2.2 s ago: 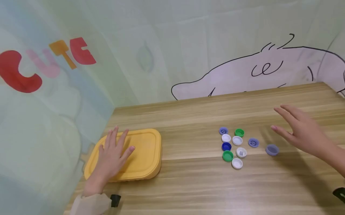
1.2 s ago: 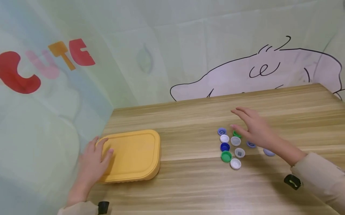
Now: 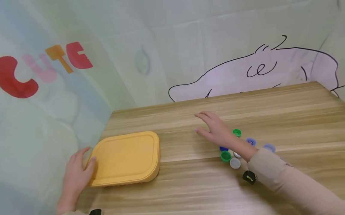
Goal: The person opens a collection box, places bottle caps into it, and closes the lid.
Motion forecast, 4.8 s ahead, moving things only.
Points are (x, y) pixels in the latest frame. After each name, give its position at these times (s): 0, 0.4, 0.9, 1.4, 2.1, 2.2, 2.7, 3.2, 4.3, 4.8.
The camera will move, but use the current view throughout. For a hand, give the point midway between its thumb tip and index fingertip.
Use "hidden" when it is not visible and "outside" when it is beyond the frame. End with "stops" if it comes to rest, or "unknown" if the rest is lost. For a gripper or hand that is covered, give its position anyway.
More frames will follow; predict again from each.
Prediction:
yellow plastic box: (125, 166) (125, 166) (125, 166) (125, 166) (125, 166) (125, 166) (126, 166) (130, 166) (151, 166) (162, 165)
yellow plastic lid: (123, 158) (123, 158) (123, 158) (123, 158) (123, 158) (124, 158) (125, 158) (129, 158) (150, 159) (162, 159)
left hand: (87, 151) (85, 154) (83, 155) (81, 155) (87, 155) (87, 156) (90, 155) (97, 156) (117, 155) (127, 153)
right hand: (188, 122) (176, 127) (168, 130) (161, 135) (154, 145) (152, 146) (151, 147) (155, 147) (177, 147) (189, 146)

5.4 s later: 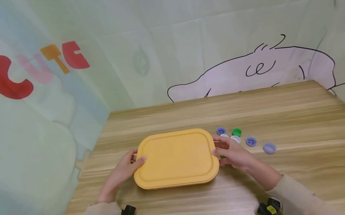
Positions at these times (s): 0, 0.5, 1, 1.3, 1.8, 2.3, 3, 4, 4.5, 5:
yellow plastic box: (177, 165) (186, 162) stops
yellow plastic lid: (177, 158) (186, 155) (190, 155) (189, 156) (189, 155) (189, 155) (189, 151) (186, 130) (184, 117) (183, 109)
left hand: (139, 154) (147, 151) (151, 150) (149, 151) (146, 151) (146, 152) (145, 147) (144, 130) (144, 117) (145, 108)
right hand: (204, 144) (213, 141) (217, 142) (218, 142) (218, 143) (217, 143) (218, 138) (214, 118) (209, 107) (206, 102)

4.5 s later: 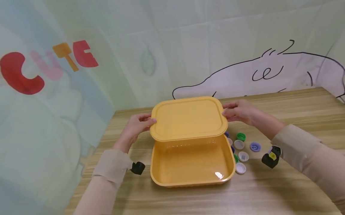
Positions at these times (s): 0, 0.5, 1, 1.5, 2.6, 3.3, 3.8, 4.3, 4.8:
yellow plastic lid: (189, 118) (188, 110) (187, 113) (187, 122) (189, 132) stops
left hand: (149, 117) (151, 108) (152, 113) (153, 124) (154, 135) (154, 135) (152, 135) (150, 147) (154, 150)
right hand: (214, 110) (212, 105) (208, 107) (208, 115) (210, 128) (210, 128) (215, 121) (227, 118) (240, 120)

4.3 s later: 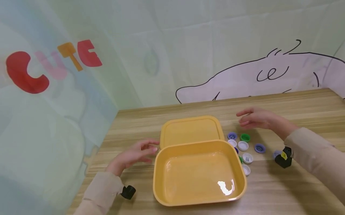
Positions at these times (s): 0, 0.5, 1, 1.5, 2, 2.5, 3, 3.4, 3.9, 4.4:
left hand: (153, 147) (157, 150) (157, 157) stops
right hand: (230, 118) (244, 121) (259, 126) (265, 129) (278, 135) (282, 143) (278, 149) (273, 152) (268, 154) (267, 155)

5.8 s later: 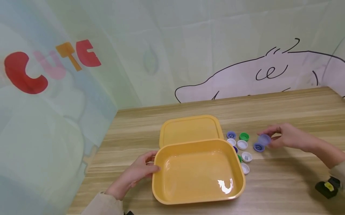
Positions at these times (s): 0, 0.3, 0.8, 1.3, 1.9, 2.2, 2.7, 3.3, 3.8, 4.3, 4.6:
translucent lavender bottle cap: (264, 140) (260, 138) (250, 134) (240, 132) (228, 133) (221, 134) (211, 138) (198, 143) (186, 148) (176, 155) (171, 162)
right hand: (254, 139) (250, 139) (241, 135) (231, 134) (219, 135) (211, 136) (202, 139) (190, 145) (179, 148) (170, 156) (166, 163)

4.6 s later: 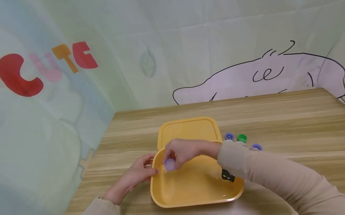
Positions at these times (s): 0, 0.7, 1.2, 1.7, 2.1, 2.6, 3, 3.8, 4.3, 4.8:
translucent lavender bottle cap: (170, 164) (169, 187) (168, 194) stops
right hand: (164, 165) (164, 187) (163, 191) (168, 179) (170, 173) (180, 162) (185, 158) (194, 152) (198, 149) (202, 146)

